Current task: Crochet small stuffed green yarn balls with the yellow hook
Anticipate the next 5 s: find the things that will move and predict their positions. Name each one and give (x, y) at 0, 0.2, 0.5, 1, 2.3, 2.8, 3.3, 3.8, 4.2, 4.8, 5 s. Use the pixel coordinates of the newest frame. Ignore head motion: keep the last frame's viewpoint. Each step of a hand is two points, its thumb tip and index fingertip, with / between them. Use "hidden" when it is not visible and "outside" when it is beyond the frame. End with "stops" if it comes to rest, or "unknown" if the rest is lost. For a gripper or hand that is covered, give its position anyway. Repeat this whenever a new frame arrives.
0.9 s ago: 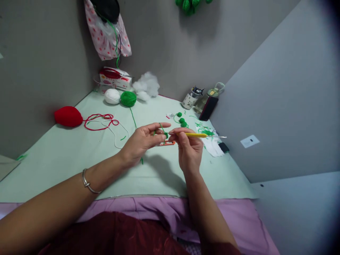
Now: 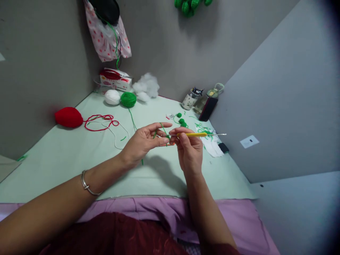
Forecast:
yellow-handled crochet hook: (197, 135) (199, 138) (194, 179) (183, 185) (207, 193) (210, 178) (173, 201) (193, 180) (197, 169) (196, 162) (199, 161)
small green crochet piece with working yarn: (168, 137) (169, 137) (170, 146) (166, 154) (165, 163) (165, 162) (165, 162) (165, 158) (166, 160) stops
left hand: (171, 139)/(173, 125) (173, 136)/(174, 124) (177, 147)/(173, 130) (173, 157)/(172, 141) (164, 162)/(167, 144) (164, 161)/(165, 145) (167, 161)/(167, 144) (167, 159)/(168, 144) (167, 159)/(169, 144) (166, 161)/(169, 149) (164, 161)/(168, 150)
right hand: (180, 133)/(175, 130) (181, 135)/(175, 132) (174, 155)/(168, 149) (173, 162)/(168, 157) (181, 176)/(172, 172) (187, 169)/(179, 166) (166, 173)/(159, 168) (170, 165)/(164, 159) (178, 160)/(172, 160) (180, 158)/(173, 156) (187, 159)/(178, 159)

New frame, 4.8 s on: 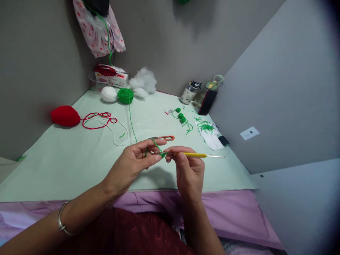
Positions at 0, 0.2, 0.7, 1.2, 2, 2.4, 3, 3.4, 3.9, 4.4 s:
yellow-handled crochet hook: (194, 155) (197, 154) (170, 191) (201, 163) (197, 159) (192, 154) (177, 189) (190, 163) (195, 159) (191, 153)
right hand: (178, 152)/(171, 150) (185, 152)/(176, 153) (164, 166)/(156, 160) (182, 156)/(175, 155) (178, 153)/(171, 153) (182, 152)/(174, 152) (163, 166)/(156, 160) (173, 155)/(166, 153) (177, 154)/(172, 153) (183, 151)/(176, 151)

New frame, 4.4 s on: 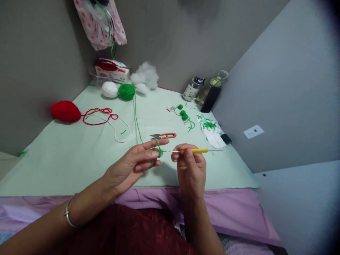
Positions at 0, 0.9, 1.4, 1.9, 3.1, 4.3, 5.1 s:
yellow-handled crochet hook: (195, 151) (196, 152) (204, 175) (176, 186) (198, 152) (199, 160) (193, 172)
left hand: (163, 153)/(169, 142) (163, 155)/(166, 141) (161, 155)/(165, 141) (165, 153)/(166, 141) (164, 152)/(167, 141) (164, 153)/(166, 139) (164, 149)/(164, 136)
right hand: (186, 148)/(179, 149) (185, 151)/(177, 152) (180, 166)/(174, 161) (169, 164)/(161, 156) (186, 151)/(177, 150) (182, 153)/(173, 152) (173, 160)/(167, 155)

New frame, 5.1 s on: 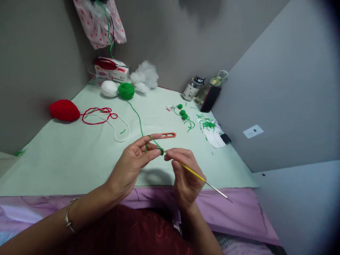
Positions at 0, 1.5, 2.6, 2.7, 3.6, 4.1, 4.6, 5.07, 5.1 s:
yellow-handled crochet hook: (192, 172) (173, 191) (196, 155) (196, 152) (184, 184) (173, 183) (196, 159) (203, 163) (203, 166)
left hand: (163, 149)/(163, 136) (167, 156)/(163, 133) (165, 153)/(167, 140) (165, 154)/(167, 140) (164, 151)/(166, 139) (167, 151)/(168, 138) (166, 154)/(168, 139) (162, 153)/(165, 140) (161, 153)/(164, 140)
right hand: (172, 160)/(166, 154) (165, 167)/(158, 159) (181, 151)/(174, 151) (185, 150)/(177, 151) (170, 165)/(163, 157) (166, 161)/(161, 153) (176, 153)/(171, 151) (183, 158)/(175, 155) (181, 160)/(174, 156)

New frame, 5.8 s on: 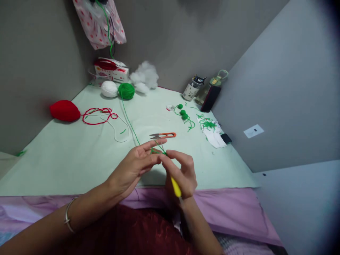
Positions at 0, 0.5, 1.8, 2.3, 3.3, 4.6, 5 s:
yellow-handled crochet hook: (176, 187) (202, 158) (200, 168) (206, 161) (191, 173) (173, 188) (197, 164)
left hand: (165, 152)/(166, 138) (162, 150)/(164, 135) (166, 153)/(164, 131) (165, 152)/(165, 132) (166, 154)/(166, 136) (167, 155)/(167, 139) (168, 155)/(169, 139)
right hand: (167, 164)/(162, 157) (185, 154)/(177, 152) (183, 159)/(177, 155) (190, 158)/(182, 158) (170, 161)/(165, 154) (166, 165)/(159, 158) (178, 156)/(171, 153)

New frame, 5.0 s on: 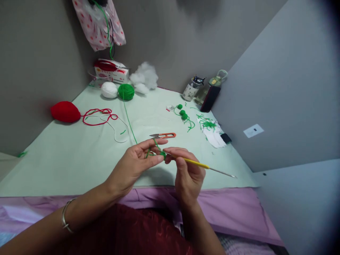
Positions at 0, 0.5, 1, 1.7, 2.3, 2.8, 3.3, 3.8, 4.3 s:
yellow-handled crochet hook: (196, 164) (198, 159) (202, 159) (201, 162) (200, 162) (200, 153) (206, 174) (197, 187) (196, 193)
right hand: (178, 156)/(170, 153) (181, 154)/(174, 152) (184, 156)/(177, 154) (185, 158)/(177, 156) (182, 156)/(176, 154) (189, 152)/(181, 153) (185, 165)/(177, 160) (179, 170)/(170, 162) (176, 172)/(171, 163)

